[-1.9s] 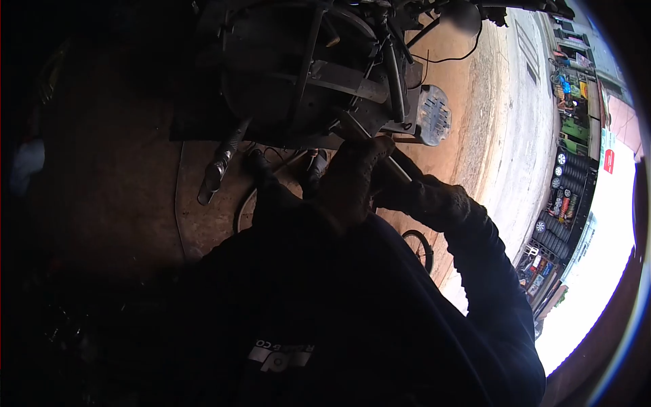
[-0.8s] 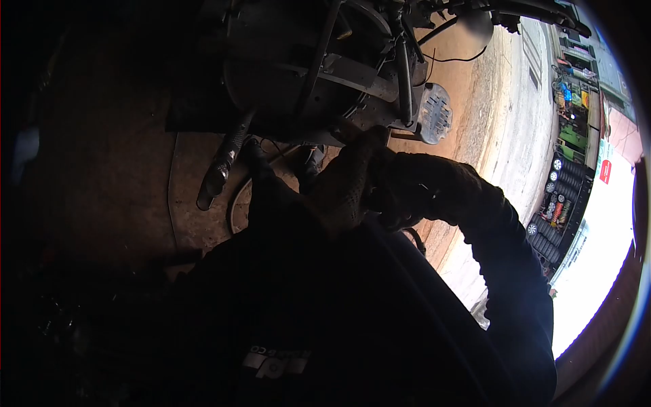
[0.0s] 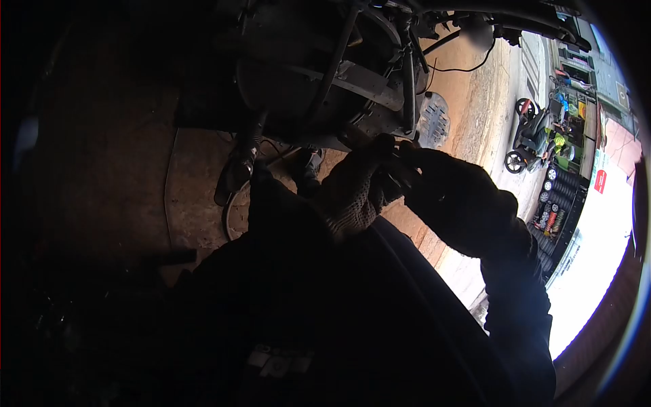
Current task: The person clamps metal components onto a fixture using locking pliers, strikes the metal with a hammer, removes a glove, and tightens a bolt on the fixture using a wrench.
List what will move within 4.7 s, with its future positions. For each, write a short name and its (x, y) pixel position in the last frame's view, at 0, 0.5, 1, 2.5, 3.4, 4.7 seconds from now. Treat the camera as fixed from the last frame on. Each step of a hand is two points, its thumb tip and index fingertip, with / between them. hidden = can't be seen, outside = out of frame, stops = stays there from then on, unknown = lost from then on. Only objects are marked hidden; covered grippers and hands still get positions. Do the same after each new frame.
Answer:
locking pliers with red lever: (378, 155) (392, 157) (396, 164) (388, 170) (384, 165) (382, 162)
left hand: (382, 145)/(392, 150) (398, 170)/(402, 172) (369, 133)/(376, 131) (395, 150)/(394, 167) (386, 145)/(386, 161) (377, 155)/(376, 164)
right hand: (411, 185)/(409, 144) (428, 179)/(425, 140) (445, 205)/(451, 175) (402, 206)/(378, 182) (397, 198)/(377, 192) (398, 210)/(377, 198)

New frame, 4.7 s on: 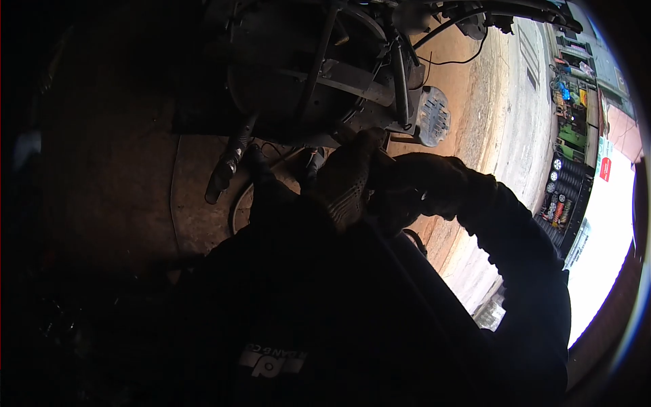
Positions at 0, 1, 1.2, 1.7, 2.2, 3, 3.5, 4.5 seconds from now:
locking pliers with red lever: (374, 158) (384, 162) (386, 158) (397, 166) (382, 159) (374, 157) (372, 153) (370, 153)
left hand: (370, 151)/(371, 160) (387, 131)/(383, 148) (396, 132)/(384, 139) (399, 135)/(395, 148) (377, 138)/(380, 152) (368, 137)/(373, 150) (369, 134)/(372, 147) (365, 131)/(368, 142)
right hand: (390, 203)/(369, 193) (418, 222)/(409, 202) (416, 221)/(411, 199) (432, 179)/(430, 142) (396, 193)/(374, 167) (390, 190)/(369, 178) (394, 205)/(373, 186) (378, 188)/(366, 192)

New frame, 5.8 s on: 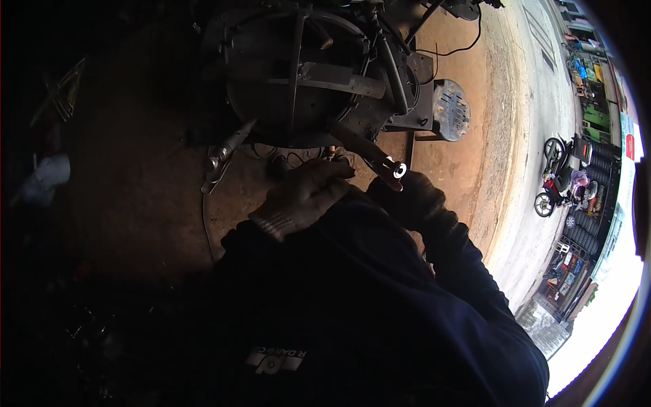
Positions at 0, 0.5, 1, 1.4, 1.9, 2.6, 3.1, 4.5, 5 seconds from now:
ball-peen hammer: (389, 65) (389, 65) (389, 65) (389, 65) (389, 65) (389, 65) hidden (424, 92) (352, 135)
left hand: (346, 184)/(350, 177) (389, 185)/(393, 180) (348, 174)/(341, 163) (304, 132)/(270, 132) (317, 136)/(294, 127) (314, 137)/(283, 126) (310, 132)/(292, 128) (306, 132)/(299, 120) (312, 128)/(298, 119)
right hand: (377, 194)/(378, 184) (371, 213)/(365, 200) (384, 197)/(380, 192) (391, 197)/(388, 191) (387, 187)/(385, 186) (371, 169)/(368, 167) (326, 219)/(326, 217) (432, 122)/(434, 105) (376, 184)/(383, 158)

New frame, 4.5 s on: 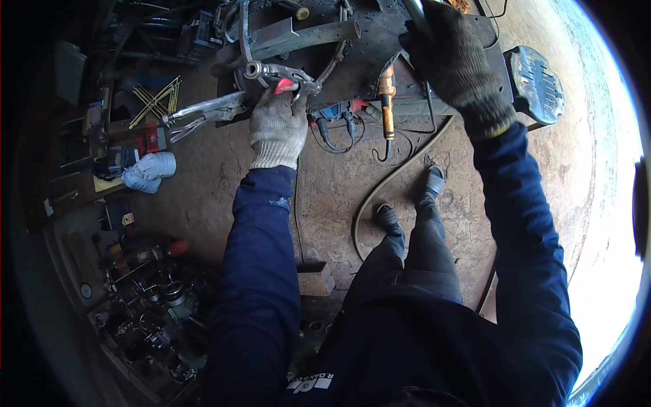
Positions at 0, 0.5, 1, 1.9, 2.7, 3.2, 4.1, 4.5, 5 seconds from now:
ball-peen hammer: (417, 14) (359, 91) (358, 86) (366, 145) (354, 180) (350, 170) (329, 143) (305, 161) (292, 142)
left hand: (301, 96)/(293, 87) (305, 91)/(293, 86) (305, 92)/(294, 86) (286, 120)/(282, 99) (282, 125)/(281, 96) (230, 147)/(223, 133) (247, 111)/(240, 85) stops
right hand: (412, 30)/(414, 15) (387, 143)/(386, 105) (387, 143)/(380, 105) (375, 201)/(376, 168) (359, 204)/(363, 175) (347, 194)/(350, 171) (295, 149)/(298, 145) (280, 165)/(288, 158) (274, 155)/(289, 144)

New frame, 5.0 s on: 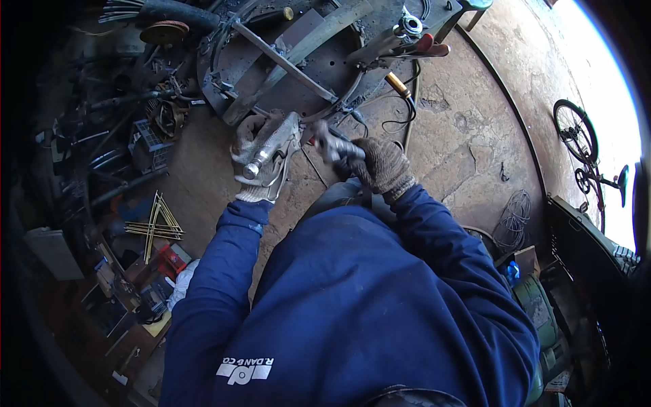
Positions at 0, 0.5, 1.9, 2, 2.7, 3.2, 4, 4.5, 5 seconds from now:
ball-peen hammer: (344, 149) (345, 143) (301, 162) (299, 165) (266, 151) (148, 257) (269, 144) (225, 175) (278, 167)
left hand: (290, 137)/(267, 119) (292, 139)/(277, 117) (241, 87)/(241, 80) (235, 87)/(230, 78) (222, 123)/(229, 108) (226, 81)/(231, 74) (227, 76)/(231, 74) (229, 79)/(230, 70) (249, 140)/(239, 115)
right hand: (347, 165)/(350, 147) (355, 161)/(356, 147) (288, 181)/(299, 184) (286, 187)/(297, 189) (252, 184)/(265, 182) (144, 255)/(166, 206) (258, 174)/(273, 177) (205, 208)/(229, 190) (263, 194)/(272, 195)

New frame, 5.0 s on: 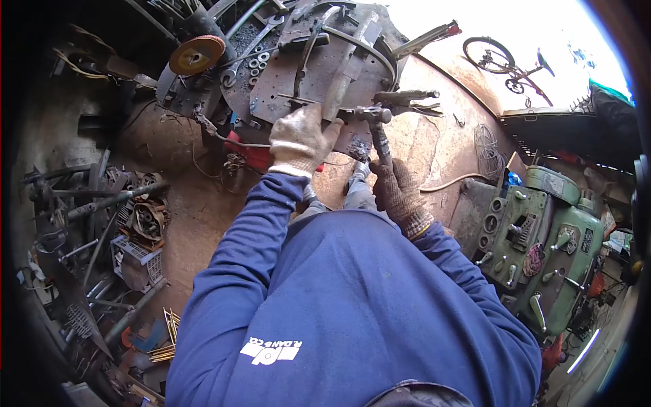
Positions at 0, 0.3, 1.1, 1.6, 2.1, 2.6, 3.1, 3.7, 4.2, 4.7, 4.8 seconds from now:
ball-peen hammer: (379, 140) (376, 134) (395, 145) (382, 140) (358, 133) (410, 186) (410, 179) (406, 156) (399, 174) (378, 175) (379, 175)
left hand: (345, 128)/(319, 115) (325, 114)/(291, 89) (280, 91)/(271, 87) (328, 122)/(312, 117) (282, 94)/(280, 94) (300, 113)/(293, 108) (332, 123)/(311, 122) (282, 93)/(274, 92) (285, 93)/(281, 99) (284, 90)/(283, 90) (285, 90)/(283, 90)
right hand: (380, 165)/(376, 173) (378, 161)/(371, 164) (393, 171)/(382, 169) (386, 168)/(380, 165) (364, 160)/(367, 164) (408, 204)/(402, 200) (409, 197)/(406, 198) (416, 173)/(414, 172) (400, 192)/(397, 187) (379, 188)/(379, 182) (381, 186)/(382, 180)

